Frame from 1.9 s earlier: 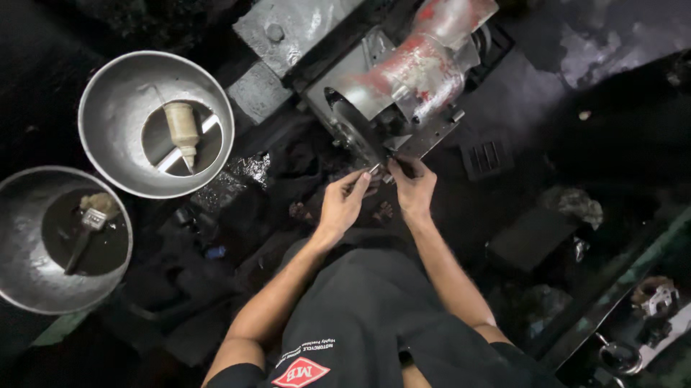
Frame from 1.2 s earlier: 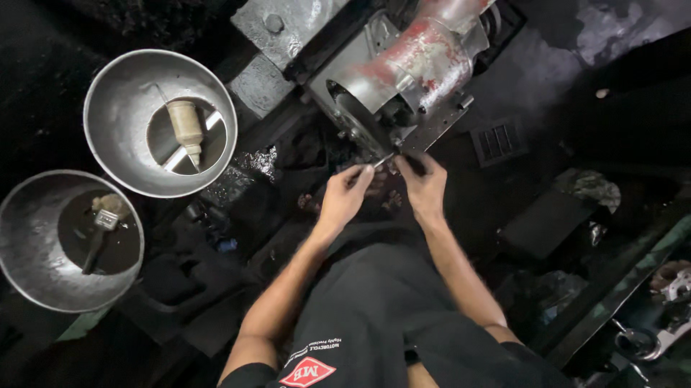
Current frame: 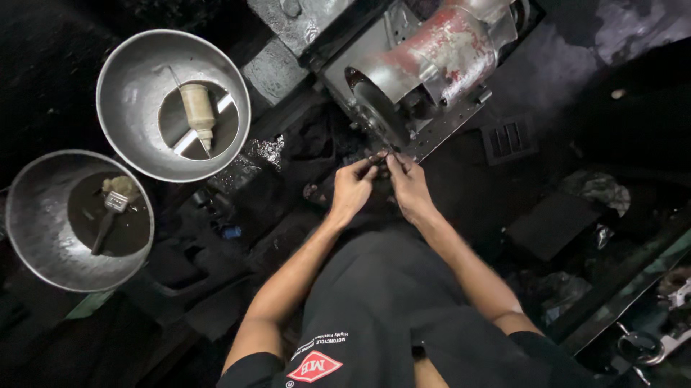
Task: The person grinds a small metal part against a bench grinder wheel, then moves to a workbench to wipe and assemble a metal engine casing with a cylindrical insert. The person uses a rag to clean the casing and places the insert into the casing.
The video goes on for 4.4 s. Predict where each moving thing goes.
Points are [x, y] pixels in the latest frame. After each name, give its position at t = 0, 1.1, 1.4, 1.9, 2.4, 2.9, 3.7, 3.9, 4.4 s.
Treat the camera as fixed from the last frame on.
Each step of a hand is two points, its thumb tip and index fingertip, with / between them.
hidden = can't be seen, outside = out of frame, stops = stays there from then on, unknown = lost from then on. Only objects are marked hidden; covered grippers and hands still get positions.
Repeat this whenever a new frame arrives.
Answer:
small metal engine valve: [382, 158] [363, 165] [366, 169] [366, 174] [396, 176] [374, 169] [387, 181] [392, 178] [380, 165]
left hand: [377, 165]/[379, 154] [363, 165]/[374, 169] [368, 172]/[379, 175] [368, 177]/[379, 177] [390, 180]/[394, 177] [373, 172]/[374, 162] [385, 189]/[391, 179] [390, 186]/[397, 176] [385, 173]/[384, 165]
right hand: [387, 152]/[377, 151] [367, 167]/[365, 168] [371, 171]/[371, 166] [370, 176]/[372, 172] [393, 179]/[401, 173] [377, 167]/[372, 162] [392, 185]/[391, 181] [395, 183]/[396, 179] [384, 168]/[382, 160]

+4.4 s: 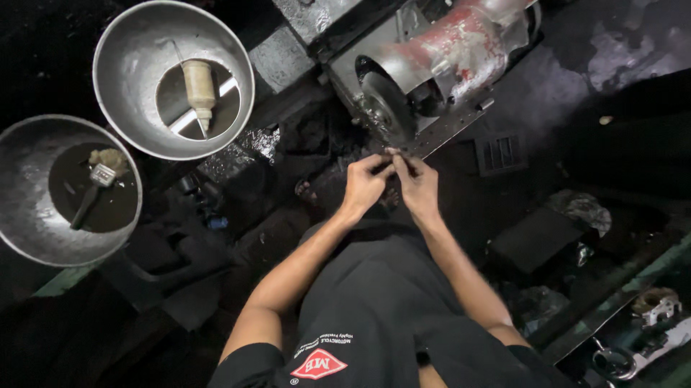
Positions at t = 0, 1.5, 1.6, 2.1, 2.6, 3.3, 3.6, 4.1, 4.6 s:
small metal engine valve: [391, 155] [397, 152] [406, 158] [399, 148] [393, 152] [399, 152] [411, 160] [395, 151] [400, 148]
left hand: [395, 164]/[395, 156] [395, 161]/[407, 158] [400, 165]/[410, 160] [398, 159]/[394, 151] [397, 159]/[396, 151] [397, 161]/[404, 164] [407, 168]/[409, 162] [396, 157]/[395, 146] [404, 151]/[411, 152]
right hand: [396, 158]/[394, 150] [400, 155]/[407, 152] [404, 161]/[414, 155] [404, 147]/[397, 143] [399, 151]/[399, 146] [400, 154]/[404, 150] [407, 162]/[418, 154] [400, 149]/[399, 145] [404, 150]/[406, 147]

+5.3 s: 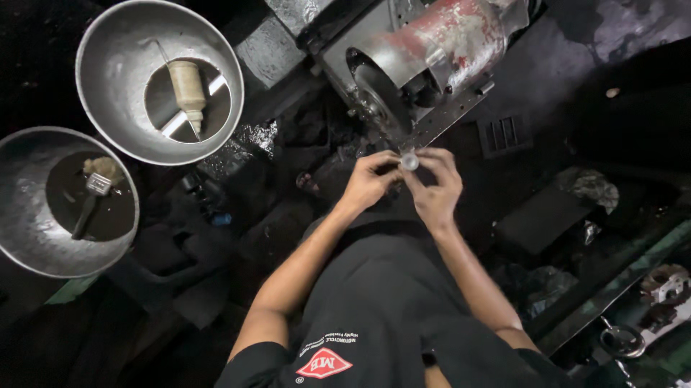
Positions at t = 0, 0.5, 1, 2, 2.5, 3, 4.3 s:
small metal engine valve: [409, 162] [385, 150] [391, 151] [412, 153] [416, 145] [415, 141] [409, 132]
left hand: [407, 167]/[409, 159] [387, 157]/[386, 148] [396, 154]/[403, 155] [408, 152]/[409, 150] [411, 144]/[412, 141] [410, 140]/[410, 139] [403, 132]/[404, 130]
right hand: [403, 166]/[412, 159] [388, 150]/[384, 145] [392, 152]/[395, 145] [413, 159]/[419, 150] [421, 142]/[424, 142] [419, 137]/[421, 136] [410, 130]/[414, 125]

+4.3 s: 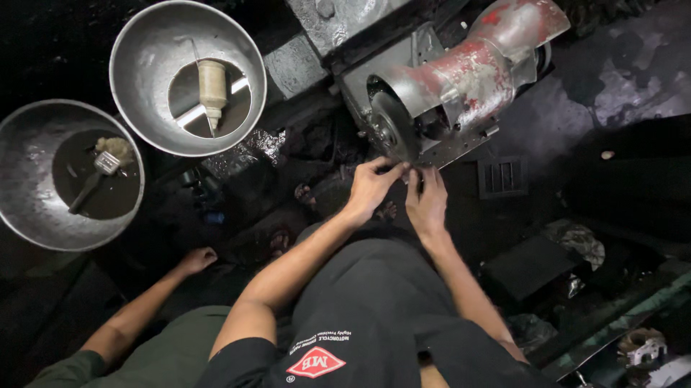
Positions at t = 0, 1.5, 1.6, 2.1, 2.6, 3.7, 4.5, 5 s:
small metal engine valve: [409, 165] [410, 168] [408, 167] [407, 166] [405, 164] [390, 170] [389, 169] [397, 173]
left hand: [404, 163]/[405, 162] [410, 173]/[407, 168] [410, 174]/[406, 167] [390, 168]/[388, 163] [393, 160]/[388, 159] [378, 161]/[377, 174] [381, 154]/[387, 175] [388, 156]/[392, 178]
right hand: [410, 163]/[415, 159] [414, 167]/[404, 165] [416, 171]/[405, 166] [420, 166]/[432, 151] [425, 159]/[429, 157] [407, 169]/[410, 164] [414, 164]/[416, 161] [423, 163]/[426, 166]

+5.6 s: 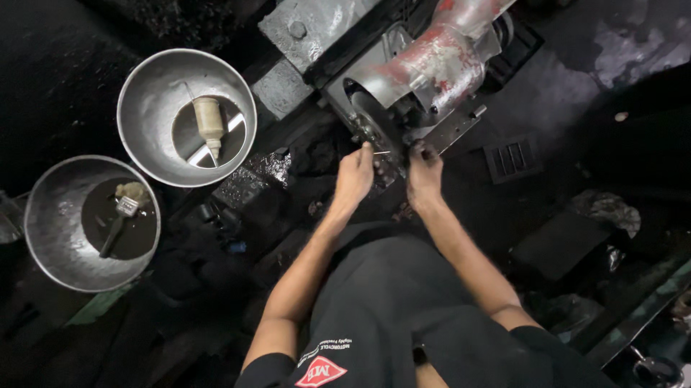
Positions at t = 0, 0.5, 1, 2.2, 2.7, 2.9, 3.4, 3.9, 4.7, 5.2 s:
small metal engine valve: [382, 153] [376, 150] [378, 148] [383, 146] [302, 165] hidden hidden hidden [295, 165] [355, 151]
left hand: [370, 138]/[380, 162] [358, 136]/[368, 163] [365, 136]/[375, 161] [372, 135]/[382, 164] [286, 162]/[291, 166] [141, 187]/[143, 189] [86, 212]/[72, 228] [88, 205]/[78, 209] [292, 173]/[293, 160] [346, 155]/[355, 162]
right hand: [412, 131]/[407, 131] [391, 147]/[393, 143] [399, 134]/[401, 137] [407, 120]/[401, 122] [361, 162]/[355, 163] [344, 171]/[340, 172] [323, 179]/[319, 178] [309, 190]/[306, 188] [305, 172]/[307, 161] [374, 136]/[378, 129]

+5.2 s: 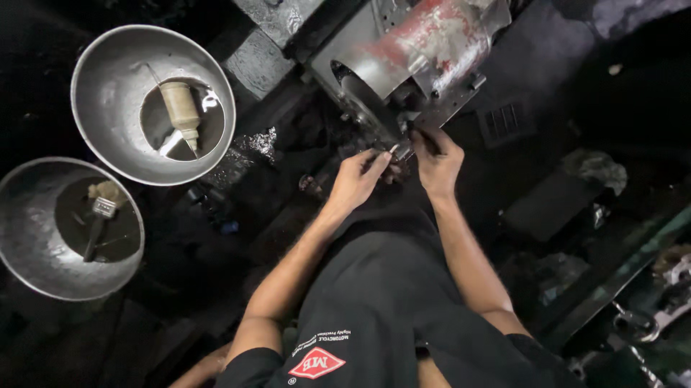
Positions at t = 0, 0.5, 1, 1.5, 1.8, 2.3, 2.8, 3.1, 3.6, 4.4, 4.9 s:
small metal engine valve: [394, 149] [382, 149] [385, 146] [381, 144] [377, 151] [394, 145] [389, 148] [392, 145] [382, 160] [393, 147] [390, 157]
left hand: [386, 155]/[394, 161] [373, 157]/[379, 156] [372, 153]/[377, 154] [366, 147]/[372, 151] [362, 154]/[363, 154] [380, 153]/[396, 159] [378, 158]/[388, 156] [377, 155]/[383, 156] [369, 171]/[365, 169] [380, 161]/[385, 154] [377, 170]/[376, 165]
right hand: [415, 132]/[420, 124] [401, 131]/[402, 124] [404, 138]/[402, 133] [399, 141]/[399, 136] [395, 150]/[396, 145] [414, 135]/[418, 128] [410, 138]/[413, 134] [409, 138]/[412, 133] [397, 157]/[398, 149] [409, 137]/[411, 131] [405, 157]/[409, 148]

